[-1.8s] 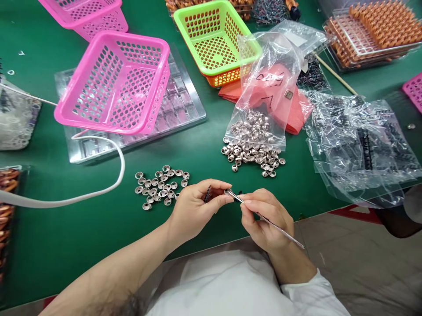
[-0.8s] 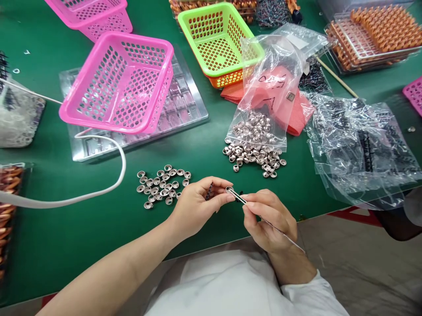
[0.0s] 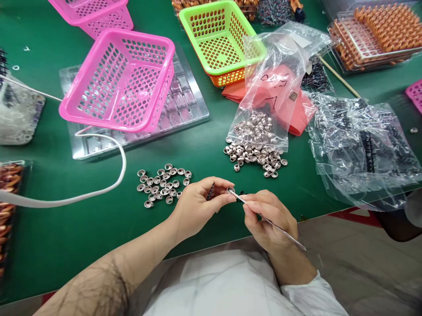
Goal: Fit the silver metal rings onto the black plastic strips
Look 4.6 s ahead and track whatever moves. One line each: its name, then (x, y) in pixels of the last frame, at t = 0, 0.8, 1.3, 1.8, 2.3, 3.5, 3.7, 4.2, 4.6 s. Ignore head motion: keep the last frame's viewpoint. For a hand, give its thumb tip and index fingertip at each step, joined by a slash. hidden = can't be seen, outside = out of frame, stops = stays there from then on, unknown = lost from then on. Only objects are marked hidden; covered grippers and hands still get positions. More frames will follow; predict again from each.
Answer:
metal tweezers: (267, 220) (266, 224) (269, 223) (271, 221) (271, 220) (268, 223) (267, 224) (263, 225) (262, 228)

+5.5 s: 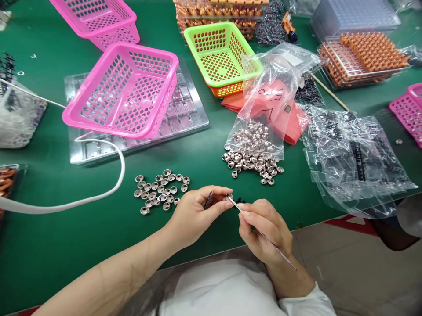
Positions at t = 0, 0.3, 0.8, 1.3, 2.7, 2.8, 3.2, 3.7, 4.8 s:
metal tweezers: (262, 233) (264, 229) (264, 227) (267, 227) (283, 219) (283, 219) (282, 221) (282, 221) (307, 200)
black plastic strip: (209, 200) (209, 201) (210, 201) (211, 200) (208, 202) (209, 202) (209, 202) (209, 192) (228, 197)
silver metal ring: (229, 197) (229, 198) (229, 198) (229, 198) (232, 204) (232, 202) (232, 201) hidden (203, 184)
left hand: (233, 202)/(233, 195) (231, 202)/(232, 196) (232, 200)/(233, 197) (233, 202)/(233, 195) (237, 207)/(238, 201) (237, 208)/(239, 200) (235, 206)/(238, 199) (200, 194)/(211, 180) (232, 198)/(235, 188)
right hand: (243, 218)/(243, 216) (244, 215)/(244, 214) (244, 214)/(244, 213) (246, 213)/(247, 212) (263, 211)/(269, 211) (264, 212)/(269, 211) (261, 213)/(266, 213) (260, 212)/(265, 213) (288, 190)/(290, 188)

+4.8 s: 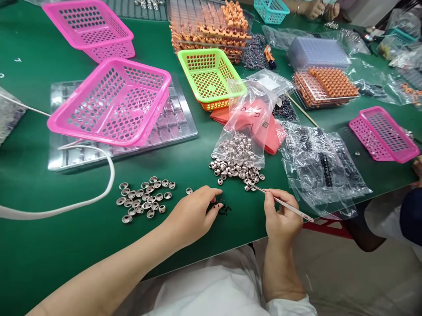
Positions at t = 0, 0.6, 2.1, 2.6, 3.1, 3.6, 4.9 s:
metal tweezers: (284, 204) (292, 210) (238, 217) (238, 234) (234, 235) (234, 235) (238, 221)
black plastic strip: (214, 204) hidden (189, 212) (198, 209) (200, 209) (199, 208) (188, 216)
silver metal ring: hidden hidden (209, 234) (204, 209) hidden hidden (206, 224)
left hand: (217, 204)/(221, 195) (247, 192)/(243, 188) (207, 240)/(216, 235) (202, 207)/(209, 201) (196, 205)/(203, 198) (194, 204)/(202, 199) (207, 233)/(210, 227)
right hand: (268, 195)/(270, 193) (276, 200)/(278, 199) (223, 213)/(225, 213) (220, 229)/(222, 226) (217, 227)/(217, 226) (217, 227)/(215, 226) (228, 222)/(231, 220)

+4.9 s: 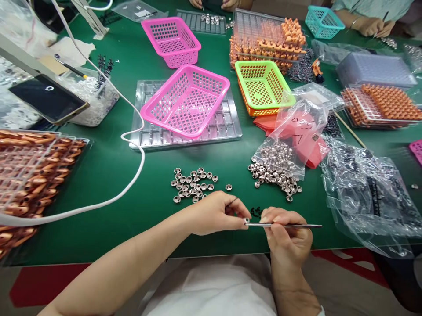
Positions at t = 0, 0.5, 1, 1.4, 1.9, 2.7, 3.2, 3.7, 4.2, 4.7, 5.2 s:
metal tweezers: (284, 226) (295, 225) (294, 226) (294, 226) (296, 231) (292, 231) (287, 230) (297, 227) (296, 226) (295, 227) (291, 222)
black plastic strip: (229, 209) (225, 189) (227, 191) (225, 190) (224, 190) (225, 194) (228, 200) (221, 190) (214, 183) (211, 180) (212, 180)
silver metal ring: (246, 221) (245, 199) (246, 201) (245, 199) (245, 199) (247, 201) (245, 201) (244, 194) (238, 183) stops
left hand: (249, 229)/(248, 224) (248, 199)/(253, 196) (248, 198)/(252, 199) (248, 198)/(250, 196) (250, 200)/(249, 194) (252, 205)/(248, 200) (246, 205)/(247, 201) (247, 196)/(246, 192) (242, 184)/(238, 175) (242, 178)/(232, 174) (244, 182)/(231, 177)
right hand: (272, 224)/(277, 223) (275, 216)/(282, 217) (274, 217)/(280, 217) (276, 216)/(280, 217) (276, 220)/(282, 221) (271, 220)/(278, 219) (266, 221)/(272, 220) (279, 217)/(284, 217) (279, 216)/(281, 216) (283, 215)/(283, 216) (283, 213)/(280, 214)

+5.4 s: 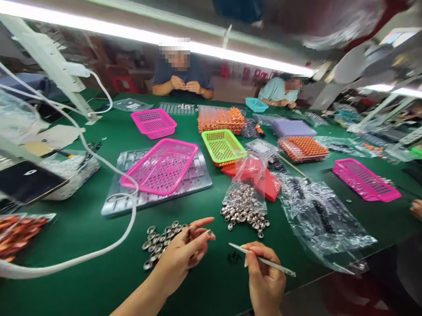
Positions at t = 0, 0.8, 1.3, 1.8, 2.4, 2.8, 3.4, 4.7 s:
metal tweezers: (262, 259) (258, 270) (256, 269) (256, 267) stops
black plastic strip: (189, 236) (199, 243) stops
silver metal ring: (209, 233) (218, 245) stops
left hand: (212, 232)/(212, 222) (222, 243)/(223, 244) (220, 245)/(225, 245) (220, 246)/(225, 245) (220, 245)/(225, 244) (220, 246)/(225, 245) (220, 245)/(225, 244) (219, 241)/(220, 245)
right hand: (250, 254)/(251, 255) (242, 267)/(245, 260) (240, 266)/(240, 259) (238, 264)/(239, 257) stops

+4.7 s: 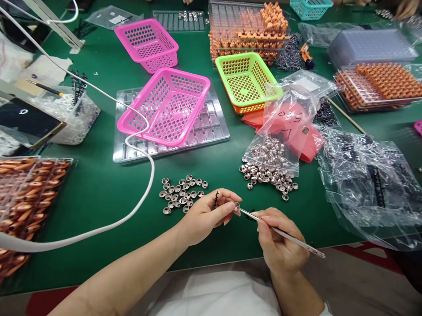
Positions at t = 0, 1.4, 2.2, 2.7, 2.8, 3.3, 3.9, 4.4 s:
metal tweezers: (282, 233) (282, 232) (282, 233) (282, 232) (282, 232) (279, 238) stops
left hand: (238, 202)/(239, 203) (239, 208)/(240, 209) (242, 208)/(247, 207) (242, 209)/(246, 208) (242, 210)/(246, 207) stops

